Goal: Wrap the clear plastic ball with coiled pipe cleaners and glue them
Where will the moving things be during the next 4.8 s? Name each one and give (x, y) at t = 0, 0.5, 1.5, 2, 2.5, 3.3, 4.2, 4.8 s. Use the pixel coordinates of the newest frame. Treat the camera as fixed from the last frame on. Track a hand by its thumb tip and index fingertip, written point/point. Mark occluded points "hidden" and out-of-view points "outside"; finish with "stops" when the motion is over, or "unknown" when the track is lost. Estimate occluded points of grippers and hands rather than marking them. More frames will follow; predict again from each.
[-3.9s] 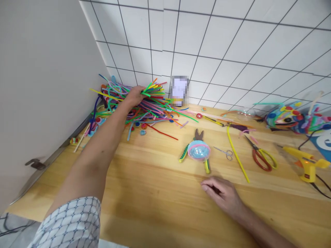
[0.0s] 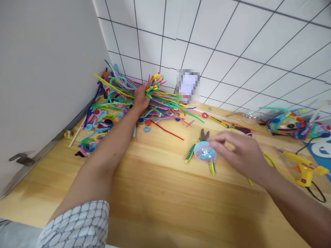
right hand: (210, 142)/(207, 145) (171, 97)/(167, 98) (174, 97)/(173, 98) (173, 101)/(171, 101) (172, 99)/(170, 101) (166, 87)/(167, 87) (167, 79)/(167, 81) (161, 80)/(160, 82)

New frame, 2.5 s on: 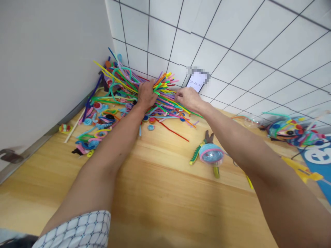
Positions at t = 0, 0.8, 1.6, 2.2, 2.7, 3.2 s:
right hand: (178, 98)/(175, 100) (174, 84)/(174, 84) (177, 76)/(175, 78) (170, 77)/(168, 78) (178, 75)/(172, 79) (174, 86)/(171, 84)

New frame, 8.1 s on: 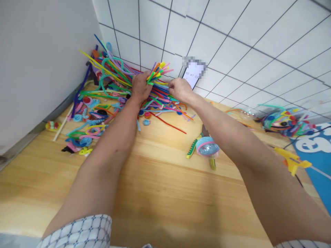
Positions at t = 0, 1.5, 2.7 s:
right hand: (169, 89)/(167, 90) (171, 96)/(169, 98) (167, 101)/(170, 103)

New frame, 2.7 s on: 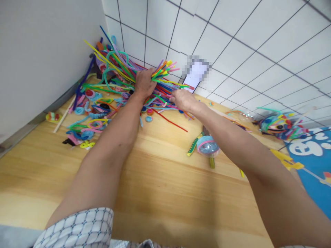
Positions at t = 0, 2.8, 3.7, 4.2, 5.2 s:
bunch of pink pipe cleaners: hidden (163, 86) (181, 90) (180, 98) (274, 41)
right hand: (170, 99)/(172, 101) (174, 89)/(173, 90) (199, 94)/(197, 95) (197, 106)/(195, 107) (282, 80)/(276, 85)

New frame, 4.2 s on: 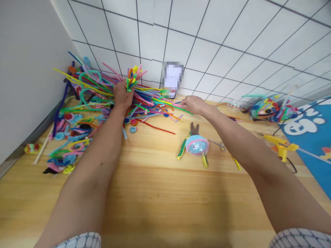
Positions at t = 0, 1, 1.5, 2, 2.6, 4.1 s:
bunch of pink pipe cleaners: (164, 102) (230, 34) (128, 67) (130, 57) (127, 62) (145, 189)
left hand: (133, 85)/(132, 87) (135, 84)/(134, 87) (134, 85)/(134, 85) (134, 85)/(135, 84) (134, 85)/(134, 85) (144, 89)/(133, 83)
right hand: (182, 106)/(181, 108) (249, 68)/(245, 74) (149, 96)/(149, 100) (140, 100)/(148, 103) (151, 97)/(151, 101) (192, 191)/(193, 194)

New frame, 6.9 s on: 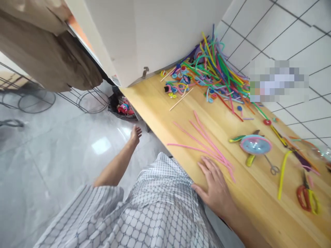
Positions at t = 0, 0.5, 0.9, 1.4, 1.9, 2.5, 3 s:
bunch of pink pipe cleaners: (204, 145) (204, 145) (204, 145) (204, 145) (207, 128) (213, 121) (213, 121)
single pink pipe cleaner: hidden hidden hidden hidden hidden (221, 123) (229, 122)
left hand: (136, 119)/(135, 119) (147, 113)/(149, 114) unknown
right hand: (192, 181)/(197, 162) (193, 182)/(197, 163) (192, 183)/(195, 163) (218, 174)/(224, 161) (223, 150)/(220, 151) (229, 151)/(230, 147) (234, 152)/(227, 147)

